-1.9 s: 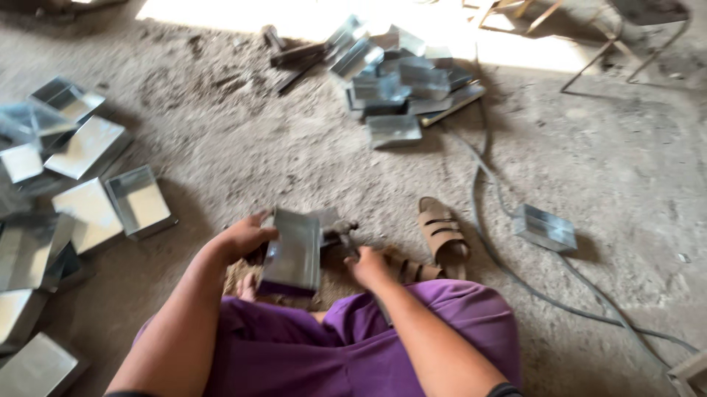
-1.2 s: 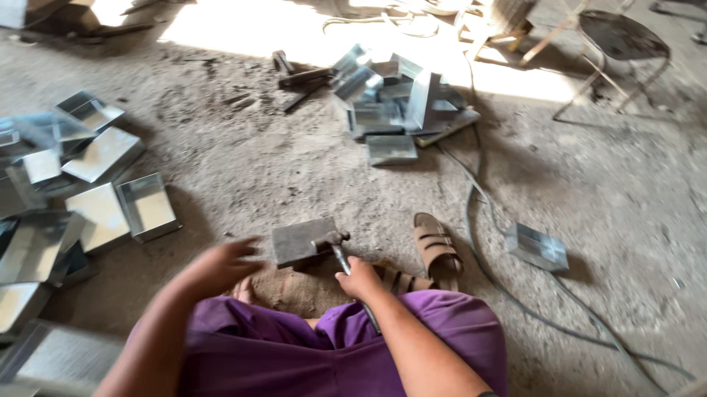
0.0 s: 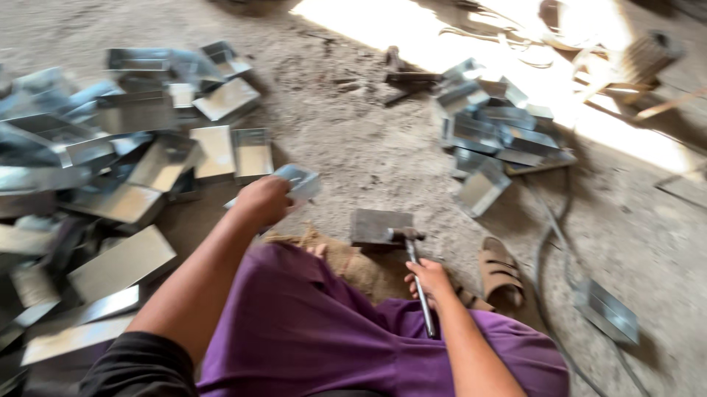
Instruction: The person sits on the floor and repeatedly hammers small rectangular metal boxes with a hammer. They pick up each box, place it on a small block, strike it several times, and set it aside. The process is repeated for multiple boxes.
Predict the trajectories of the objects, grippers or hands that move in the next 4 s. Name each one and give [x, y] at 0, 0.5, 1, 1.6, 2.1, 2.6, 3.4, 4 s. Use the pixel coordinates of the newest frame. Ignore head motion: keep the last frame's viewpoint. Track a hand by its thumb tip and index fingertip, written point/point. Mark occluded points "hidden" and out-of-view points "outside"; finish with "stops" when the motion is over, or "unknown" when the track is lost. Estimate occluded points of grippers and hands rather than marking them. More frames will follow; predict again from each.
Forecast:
ball-peen hammer: [413, 256] [447, 225] [402, 232] [412, 230] [414, 238] [545, 193] [456, 202] [410, 230]
rectangular sheet-metal box: [282, 190] [353, 207] [355, 204] [358, 204] [358, 218] [387, 214] [386, 215] [359, 204]
left hand: [289, 203]/[282, 202] [353, 236]/[354, 213] [359, 237]/[353, 188] [359, 237]/[354, 188] [360, 215]/[350, 201] [369, 213]/[373, 195] [372, 207]/[376, 198] [363, 206]/[372, 204]
right hand: [410, 264]/[410, 267] [440, 245]/[446, 234] [405, 247]/[411, 231] [414, 246]/[419, 232] [415, 258]/[422, 245] [523, 228]/[518, 225] [443, 230]/[454, 209] [413, 252]/[422, 239]

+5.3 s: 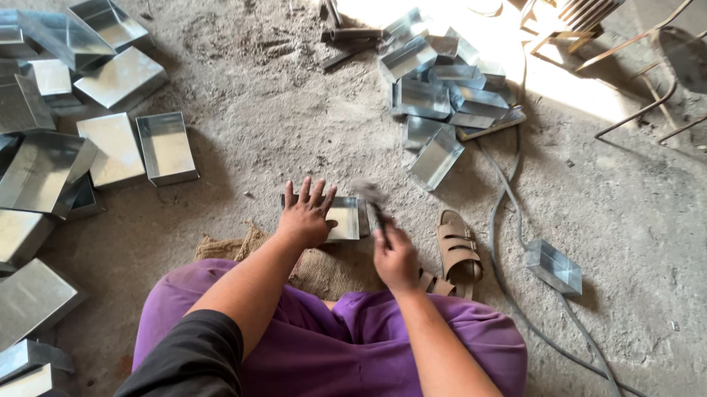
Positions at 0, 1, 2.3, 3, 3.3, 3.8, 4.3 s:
ball-peen hammer: [377, 214] [564, 199] [390, 216] [404, 217] [382, 233] [467, 216] [402, 212]
rectangular sheet-metal box: [323, 217] [352, 210] [314, 206] [326, 209] [321, 210] [304, 222] [310, 207]
left hand: [337, 217]/[332, 184] [337, 200]/[342, 187] [330, 207]/[339, 201] [338, 237]/[325, 182] [325, 241]/[326, 181] [314, 213]/[289, 191] [317, 238]/[312, 175]
right hand: [378, 231]/[379, 216] [507, 236]/[505, 226] [390, 232]/[395, 215] [402, 234]/[407, 220] [388, 245]/[391, 235] [442, 232]/[447, 215] [394, 222]/[391, 224]

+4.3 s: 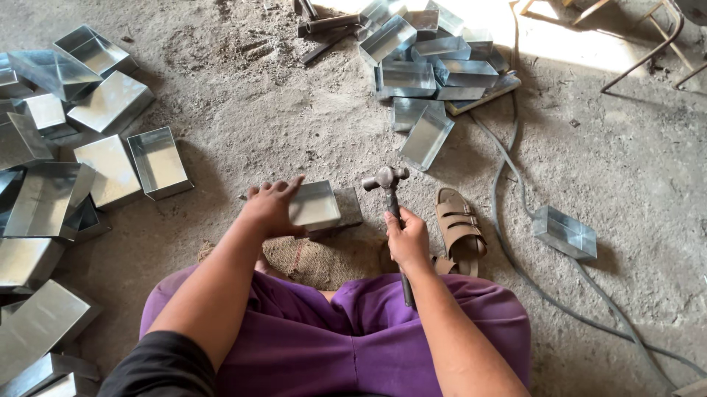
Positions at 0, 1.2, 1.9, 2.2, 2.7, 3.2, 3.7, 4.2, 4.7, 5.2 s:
ball-peen hammer: [392, 203] [399, 202] [378, 213] [394, 206] [380, 210] [393, 202] [373, 210] [359, 223] [575, 244] [433, 200]
rectangular sheet-metal box: [300, 207] [307, 206] [310, 205] [311, 205] [305, 202] [316, 209] [309, 207] [304, 202] [330, 184] [320, 195]
left hand: [311, 237]/[300, 175] [300, 196]/[314, 186] [315, 200]/[323, 187] [317, 202]/[324, 192] [316, 199]/[319, 191] [316, 243]/[317, 181] [305, 237]/[308, 179] [306, 234]/[304, 175] [337, 219]/[301, 163] [323, 224]/[306, 171]
right hand: [385, 214]/[383, 216] [392, 214]/[395, 208] [376, 224]/[384, 213] [382, 222]/[385, 216] [379, 224]/[384, 224] [387, 218]/[392, 207] [370, 224]/[372, 215] [362, 235]/[366, 226] [499, 251]/[509, 222] [422, 222]/[419, 227]

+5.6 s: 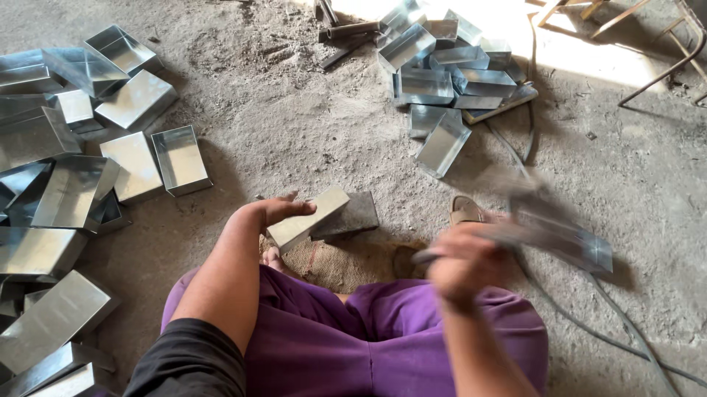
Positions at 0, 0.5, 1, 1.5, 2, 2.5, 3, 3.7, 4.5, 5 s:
ball-peen hammer: [519, 234] [399, 202] [377, 225] [385, 284] [360, 226] [384, 209] [380, 201] [379, 208] [403, 190] [382, 201]
rectangular sheet-metal box: [307, 218] [309, 199] [310, 197] [353, 221] [442, 68] stops
rectangular sheet-metal box: hidden hidden hidden hidden hidden [47, 363] [55, 380] outside [313, 203] [319, 206]
left hand: [313, 210]/[291, 191] [317, 228]/[305, 170] [314, 228]/[313, 167] [338, 252]/[374, 193] [311, 217]/[306, 177] [138, 338]/[95, 317] [111, 384]/[88, 320] outside [350, 231]/[347, 193] [317, 233]/[329, 177]
right hand: [465, 239]/[466, 218] [392, 216]/[392, 222] [373, 235]/[373, 240] [365, 244]/[368, 240] [356, 248]/[368, 230] [376, 226]/[386, 218] [372, 225]/[380, 213] [372, 230]/[380, 212] [399, 219]/[409, 200] [394, 221]/[393, 199]

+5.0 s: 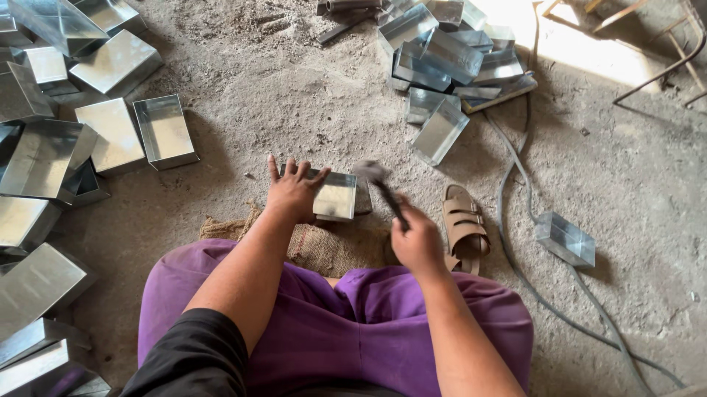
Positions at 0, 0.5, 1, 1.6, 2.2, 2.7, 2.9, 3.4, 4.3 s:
ball-peen hammer: [386, 193] [413, 193] [394, 188] [382, 197] [433, 179] [472, 142] [373, 152] [378, 152] [397, 198]
rectangular sheet-metal box: [318, 192] [313, 183] [318, 181] [319, 185] [348, 184] [363, 187] [362, 186] [361, 189] [325, 187]
left hand: [315, 219]/[330, 162] [315, 217]/[320, 154] [316, 213]/[317, 152] [325, 217]/[310, 157] [326, 179]/[326, 159] [341, 187]/[337, 168] [342, 187]/[337, 169] [343, 186]/[340, 167] [329, 184]/[341, 178]
right hand: [396, 214]/[397, 192] [406, 213]/[407, 199] [397, 215]/[400, 198] [391, 220]/[398, 201] [429, 215]/[437, 198] [428, 187]/[424, 183] [386, 198]/[395, 173] [385, 188]/[392, 166] [392, 210]/[398, 202]

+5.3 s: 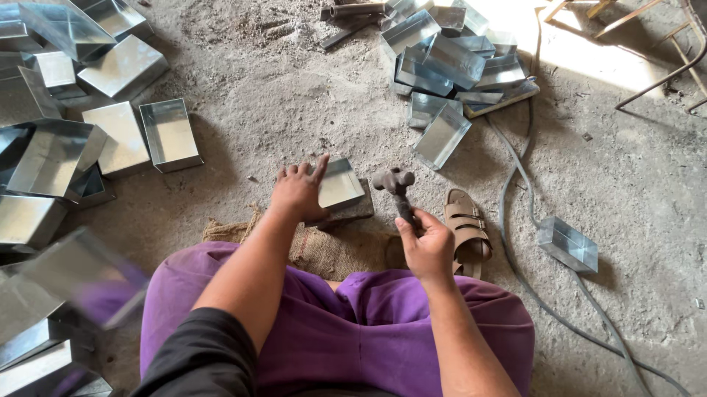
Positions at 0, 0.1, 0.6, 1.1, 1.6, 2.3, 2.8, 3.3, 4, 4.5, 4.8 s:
ball-peen hammer: [402, 204] [415, 201] [384, 190] [384, 196] [406, 199] [409, 204] [416, 206] [641, 235] [417, 204] [426, 197] [403, 201]
rectangular sheet-metal box: [326, 189] [331, 201] [309, 200] [306, 178] [327, 186] [333, 194] [336, 193] [355, 169] [356, 172] [304, 211] [307, 210]
left hand: [331, 218]/[324, 151] [336, 216]/[318, 149] [315, 195]/[284, 164] [323, 182]/[285, 146] [347, 198]/[322, 154] [324, 191]/[344, 159] [343, 235]/[365, 177] [360, 203]/[333, 140] [361, 206]/[334, 143] [321, 197]/[288, 173] [329, 211]/[303, 158]
right hand: [399, 217]/[402, 208] [409, 218]/[410, 211] [386, 203]/[386, 203] [386, 209]/[388, 208] [397, 202]/[395, 208] [400, 210]/[397, 215] [407, 215]/[405, 218] [564, 245]/[573, 218] [409, 218]/[415, 210] [408, 212]/[405, 210] [395, 212]/[398, 214]

